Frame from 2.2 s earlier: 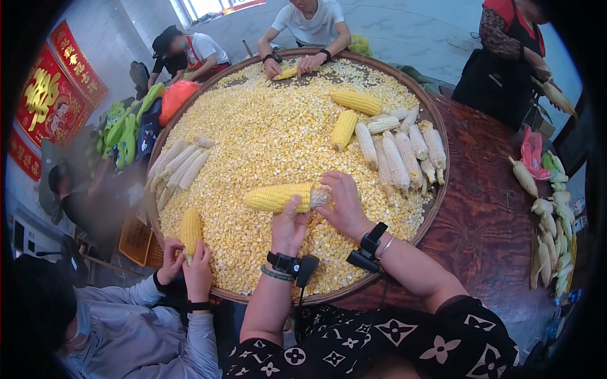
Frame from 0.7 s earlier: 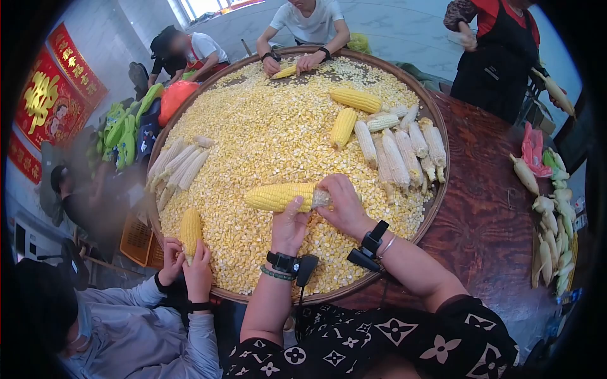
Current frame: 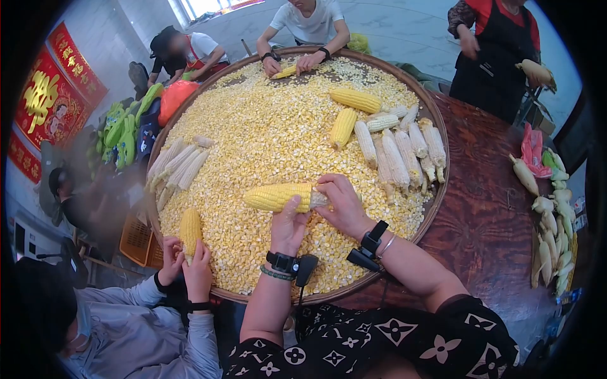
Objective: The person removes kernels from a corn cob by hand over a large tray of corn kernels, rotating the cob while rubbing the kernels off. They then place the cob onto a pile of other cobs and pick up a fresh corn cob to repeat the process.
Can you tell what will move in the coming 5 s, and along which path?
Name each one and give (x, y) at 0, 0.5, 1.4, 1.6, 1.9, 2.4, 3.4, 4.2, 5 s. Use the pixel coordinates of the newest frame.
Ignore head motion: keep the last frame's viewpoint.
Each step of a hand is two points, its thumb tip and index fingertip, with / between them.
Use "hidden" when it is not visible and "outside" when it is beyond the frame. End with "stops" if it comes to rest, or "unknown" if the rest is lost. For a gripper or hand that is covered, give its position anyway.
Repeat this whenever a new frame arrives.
right hand: (320, 209)/(320, 190) (319, 210)/(318, 188) (318, 208)/(314, 189) (317, 210)/(312, 189) (317, 210)/(308, 191) (317, 211)/(316, 203) (318, 214)/(313, 199) (317, 211)/(315, 202) (319, 212)/(319, 203)

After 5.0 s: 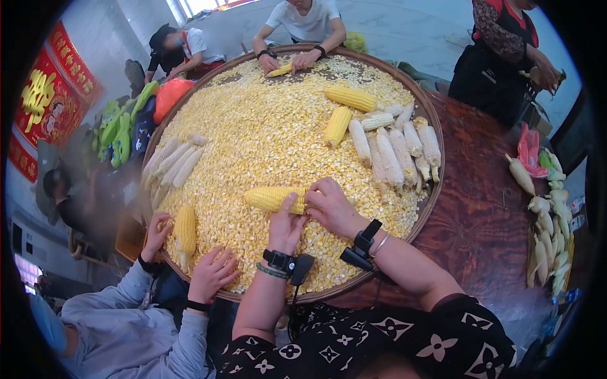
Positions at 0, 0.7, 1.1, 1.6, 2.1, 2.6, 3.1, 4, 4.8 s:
right hand: (312, 210)/(311, 202) (309, 213)/(307, 199) (306, 212)/(301, 197) (306, 214)/(306, 201) (305, 213)/(300, 190) (307, 215)/(307, 192) (307, 214)/(304, 186) (306, 214)/(306, 178) (307, 214)/(307, 180)

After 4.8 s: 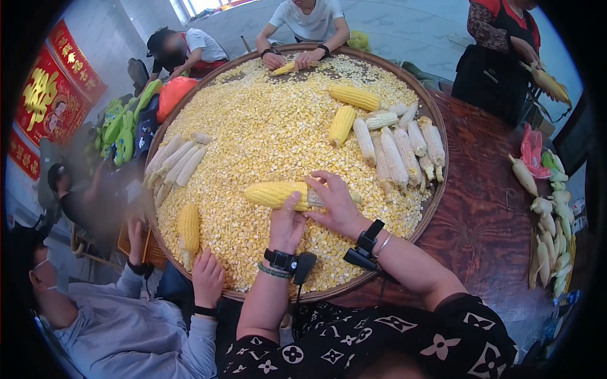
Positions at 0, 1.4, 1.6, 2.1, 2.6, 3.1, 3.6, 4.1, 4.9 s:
left hand: (296, 194)/(292, 186) (286, 191)/(286, 183) (281, 192)/(287, 181) (281, 192)/(287, 182) (279, 190)/(290, 184) (282, 190)/(289, 185) stops
right hand: (312, 213)/(312, 178) (311, 213)/(314, 195) (313, 200)/(320, 178) (316, 204)/(318, 176) (315, 204)/(316, 183) (315, 207)/(320, 194) (315, 204)/(321, 187) (315, 203)/(321, 188) (314, 205)/(312, 184)

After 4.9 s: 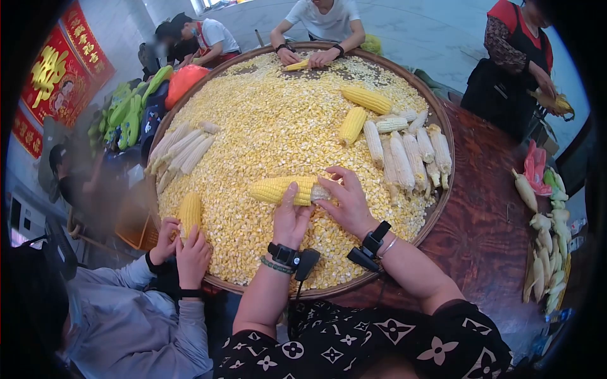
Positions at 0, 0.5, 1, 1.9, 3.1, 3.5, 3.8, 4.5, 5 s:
right hand: (322, 202)/(323, 180) (323, 202)/(326, 185) (322, 202)/(329, 183) (322, 203)/(331, 198) (323, 202)/(326, 185) (320, 206)/(324, 185) (319, 207)/(321, 177) (322, 205)/(326, 185) (323, 205)/(327, 191)

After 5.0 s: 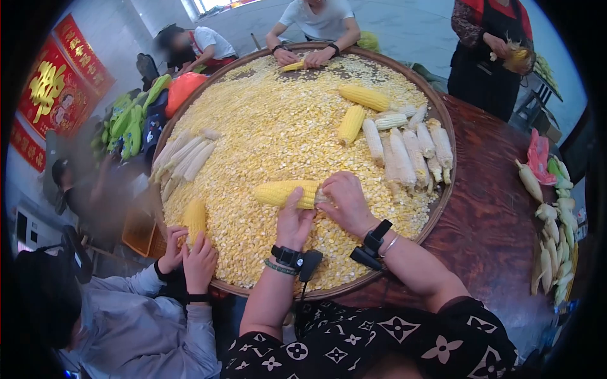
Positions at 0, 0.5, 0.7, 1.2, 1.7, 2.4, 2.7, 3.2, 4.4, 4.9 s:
partly shelled yellow corn cob: (302, 194) (298, 193) (299, 193) (298, 194) (285, 225) (281, 242) (280, 216) (287, 204) stops
left hand: (296, 189)/(300, 185) (297, 189)/(301, 186) (296, 189)/(300, 185) (297, 188)/(297, 183) (282, 218)/(284, 211) (272, 237)/(277, 228) (270, 212)/(277, 202) (278, 198)/(284, 190) (288, 206)/(290, 195) (286, 204)/(289, 194)
right hand: (323, 206)/(326, 192) (323, 204)/(324, 189) (323, 206)/(326, 194) (320, 205)/(321, 183) (309, 235)/(300, 208) (308, 240)/(296, 216) (306, 214)/(304, 196) (309, 183)/(305, 190) (313, 193)/(313, 204) (314, 200)/(314, 205)

